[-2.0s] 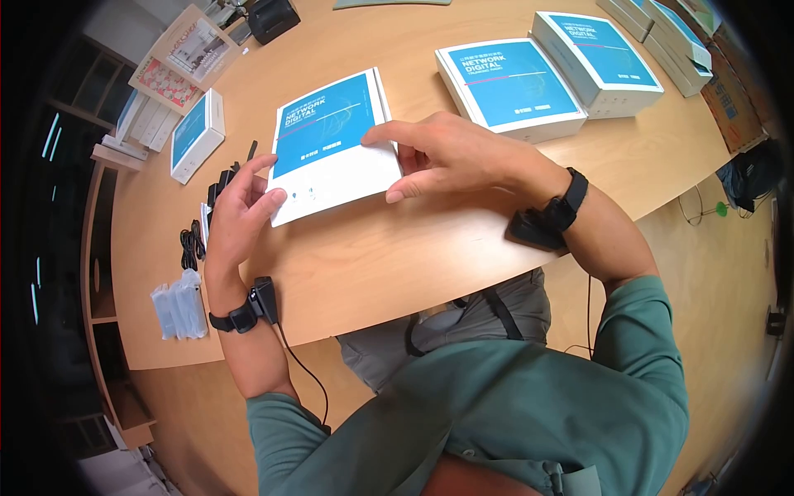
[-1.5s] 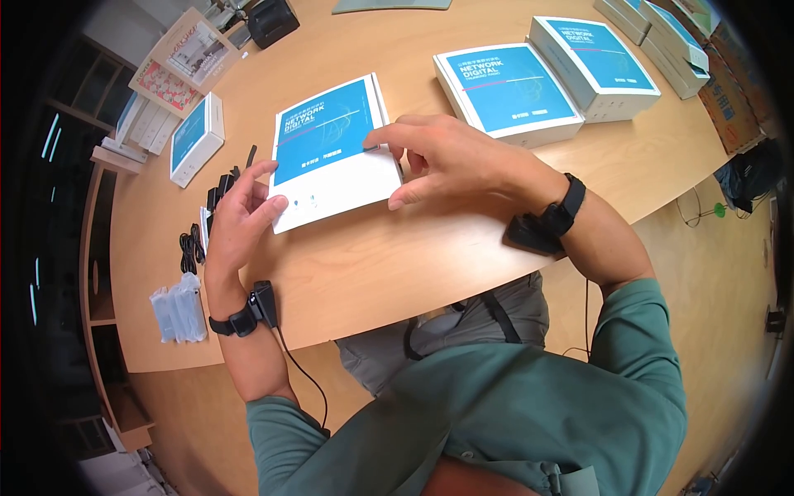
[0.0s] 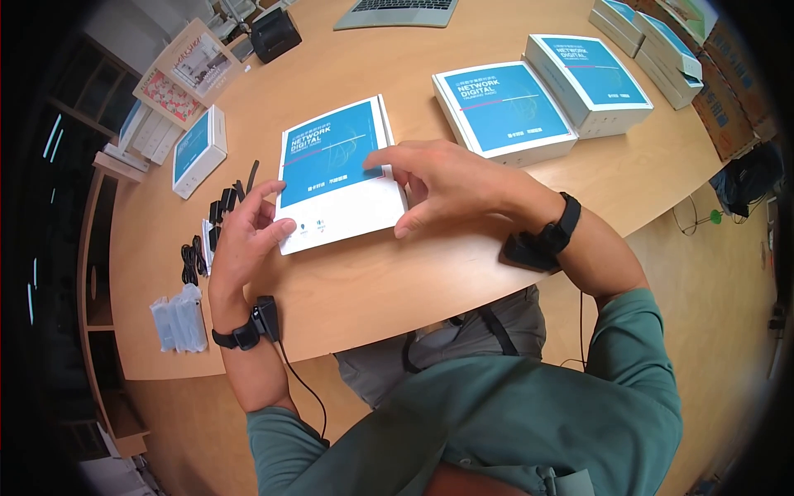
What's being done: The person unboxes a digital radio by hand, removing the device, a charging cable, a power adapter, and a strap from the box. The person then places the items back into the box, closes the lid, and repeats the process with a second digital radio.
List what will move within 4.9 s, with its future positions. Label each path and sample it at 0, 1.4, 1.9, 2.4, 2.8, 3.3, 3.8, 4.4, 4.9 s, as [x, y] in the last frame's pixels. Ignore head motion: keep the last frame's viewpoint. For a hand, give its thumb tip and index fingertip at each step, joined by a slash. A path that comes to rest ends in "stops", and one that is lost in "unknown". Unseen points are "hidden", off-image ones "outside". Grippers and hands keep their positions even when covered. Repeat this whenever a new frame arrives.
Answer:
blue and white radio box: [337, 171] [339, 170] [344, 166] [338, 165] [334, 185] [375, 160] [361, 146] [322, 147] [322, 143]
left hand: [289, 223]/[282, 189] [322, 259]/[303, 189] [301, 241]/[325, 186] [290, 232]/[309, 184] [276, 226]/[295, 172] [344, 166]/[383, 139] [314, 155]/[325, 83] [215, 141]/[232, 129] [215, 149]/[232, 137]
right hand: [404, 235]/[371, 168] [408, 237]/[370, 156] [418, 217]/[375, 154] [406, 189]/[370, 141] [398, 175]/[369, 118] [392, 182]/[382, 115] [397, 167]/[376, 93] [396, 162]/[376, 85] [397, 162]/[380, 75]

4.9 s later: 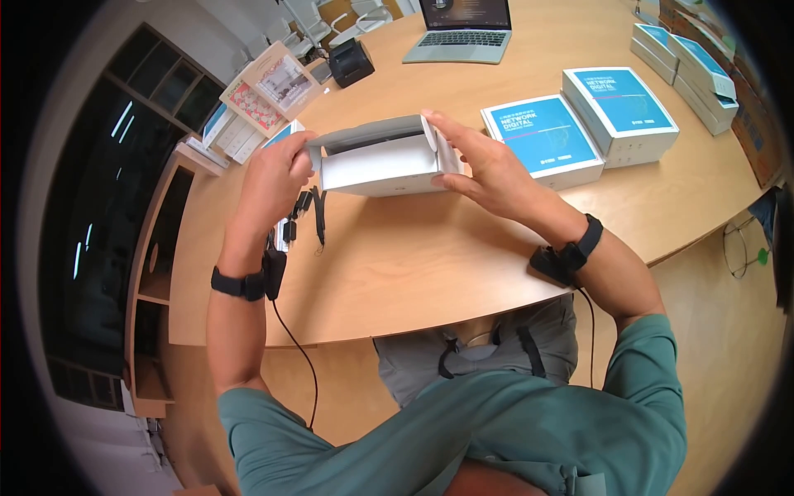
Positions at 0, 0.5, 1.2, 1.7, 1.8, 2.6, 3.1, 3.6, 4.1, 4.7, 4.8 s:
blue and white radio box: [385, 159] [381, 161] [388, 161] [384, 182] [383, 176] [410, 180] [364, 130] [335, 123] [322, 126] [318, 133] [318, 133]
left hand: [303, 154]/[316, 147] [300, 153]/[317, 144] [328, 189]/[324, 157] [347, 212]/[343, 166] [347, 215]/[344, 172] [408, 228]/[417, 177] [359, 151]/[362, 122] [350, 140]/[365, 101] [345, 135]/[352, 123] [406, 131]/[400, 102] [478, 141]/[471, 101]
right hand: [440, 178]/[425, 111] [438, 179]/[422, 114] [437, 174]/[423, 123] [440, 194]/[412, 162] [437, 194]/[413, 143] [434, 172]/[441, 148] [434, 177]/[437, 168] [436, 189]/[429, 182] [431, 195]/[426, 191] [429, 221]/[420, 225] [434, 240]/[425, 248]

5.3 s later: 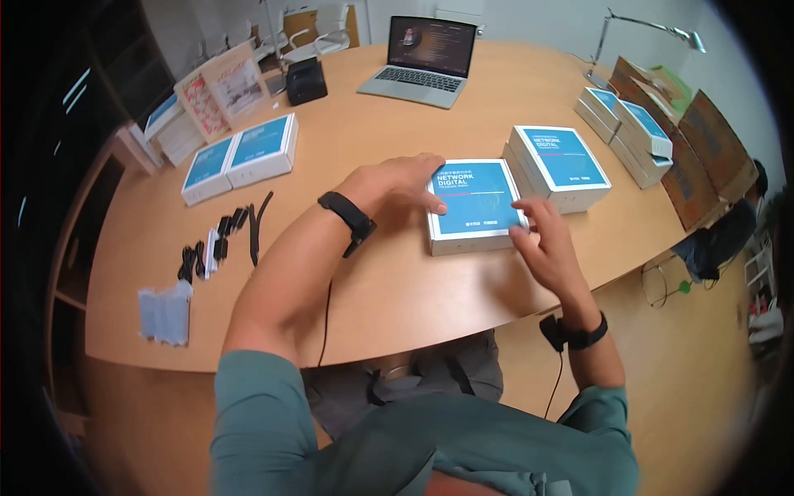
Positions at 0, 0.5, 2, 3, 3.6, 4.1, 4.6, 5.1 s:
blue and white radio box: [475, 203] [399, 252] [374, 277] [370, 255] [369, 253] [363, 257] stops
black wrist strap: [253, 232] [253, 232] [253, 232] [253, 232] [253, 232] [240, 252] [373, 211] [371, 231]
left hand: [440, 213]/[440, 166] [366, 334]/[361, 269] [301, 172]/[292, 151] [321, 193]/[316, 201] [259, 207]/[255, 210] [238, 231]/[235, 238] [356, 221]/[358, 216] [344, 236]/[344, 235]
right hand: [512, 231]/[513, 210] [441, 323]/[440, 274] [425, 330]/[422, 305] [413, 288]/[413, 266] [408, 238]/[403, 220] [407, 232]/[404, 215] [401, 232]/[397, 209] [402, 232]/[397, 205]

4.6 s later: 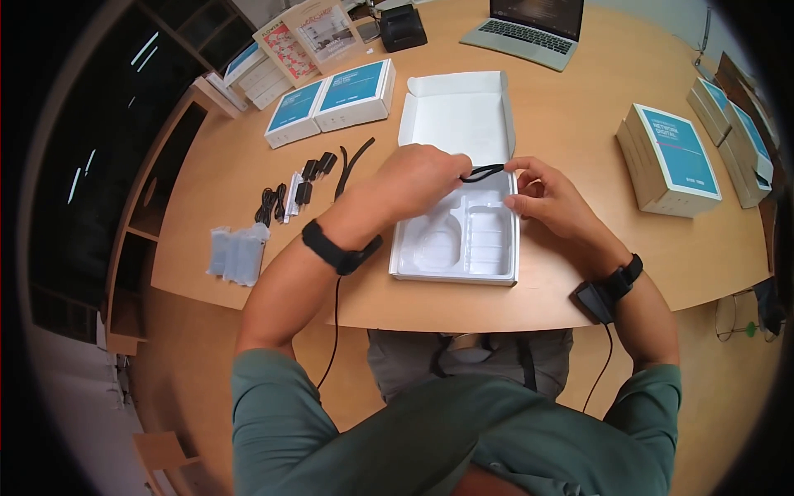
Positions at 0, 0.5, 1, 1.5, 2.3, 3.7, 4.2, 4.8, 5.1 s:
black wrist strap: [479, 172] [468, 194] stops
antenna in slim white packet: [293, 196] [293, 196] [293, 194] [293, 193] [469, 179] [455, 189] stops
coiled black charging cable: [279, 203] [279, 203] [279, 203] [279, 203] [279, 203] [461, 182] [446, 199] stops
black power adapter: [304, 192] [304, 192] [304, 192] [304, 192] [304, 192] [304, 192] [309, 190] [405, 218] [443, 240]
left hand: [458, 181]/[461, 175] [442, 195]/[442, 194] [314, 170]/[315, 169] [286, 195]/[286, 200] [456, 186]/[458, 185] [445, 190]/[444, 179] [313, 176]/[303, 178] [406, 229]/[407, 200] [440, 254]/[436, 234]

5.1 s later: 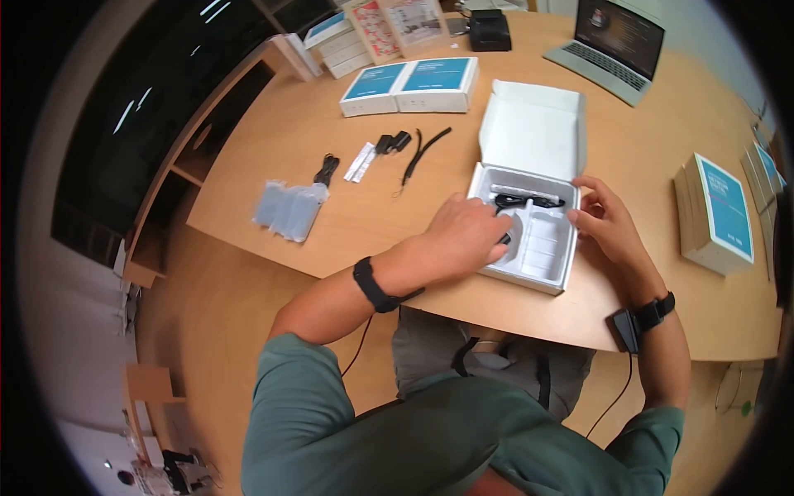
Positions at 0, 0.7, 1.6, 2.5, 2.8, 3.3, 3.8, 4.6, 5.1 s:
black radio in translucent sleeve: [304, 213] [302, 206] [518, 283] [585, 141] [555, 125] [539, 140] [560, 130] [516, 63] [515, 81]
left hand: [500, 250]/[500, 231] [310, 217]/[292, 211] [527, 271]/[528, 189] [556, 192]/[561, 124] [540, 170]/[538, 143] [532, 161]/[532, 145] [542, 162]/[550, 145] [463, 76]/[463, 89] [475, 87]/[474, 103]
right hand: [570, 214]/[571, 187] [569, 213]/[571, 185] [564, 263]/[563, 217] [567, 197]/[579, 133] [570, 198]/[584, 141] [577, 188]/[582, 140] [584, 186]/[591, 135] [592, 167]/[601, 129] [580, 185]/[583, 136]

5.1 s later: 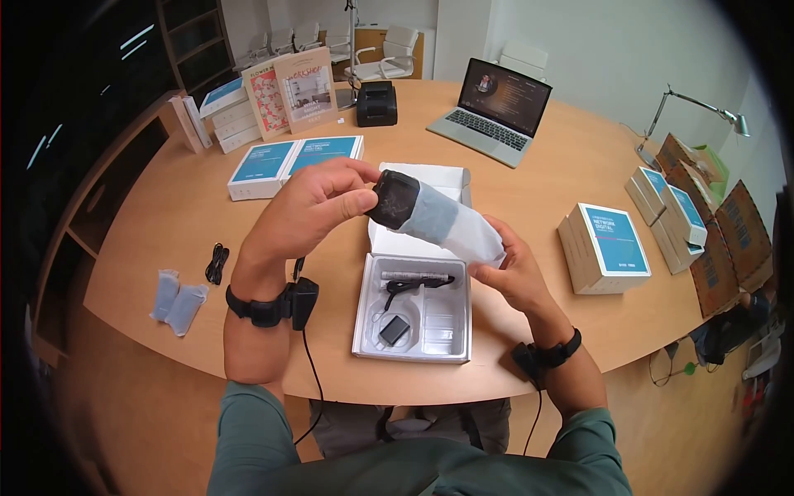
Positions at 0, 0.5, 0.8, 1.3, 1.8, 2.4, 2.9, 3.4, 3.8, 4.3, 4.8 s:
black radio in translucent sleeve: [422, 212] [447, 257] [455, 272] [463, 261] [469, 263] [489, 298] [445, 280] [447, 322] [439, 326] [445, 318] [445, 318]
left hand: [372, 197]/[369, 209] [408, 247]/[395, 248] [432, 283]/[422, 262] [444, 263]/[429, 252] [434, 235]/[434, 198] [450, 304]/[493, 281] [442, 274]/[440, 240] [467, 314]/[439, 298] [457, 308]/[451, 285] [373, 207]/[368, 206] [369, 223]/[371, 213]
right hand: [470, 267]/[471, 219] [457, 297]/[447, 258] [456, 304]/[445, 261] [459, 295]/[451, 245] [483, 282]/[452, 251] [494, 273]/[457, 229] [477, 259]/[464, 253] [468, 285]/[463, 270] [463, 285]/[460, 270] [467, 283]/[472, 263] [469, 267]/[476, 220]

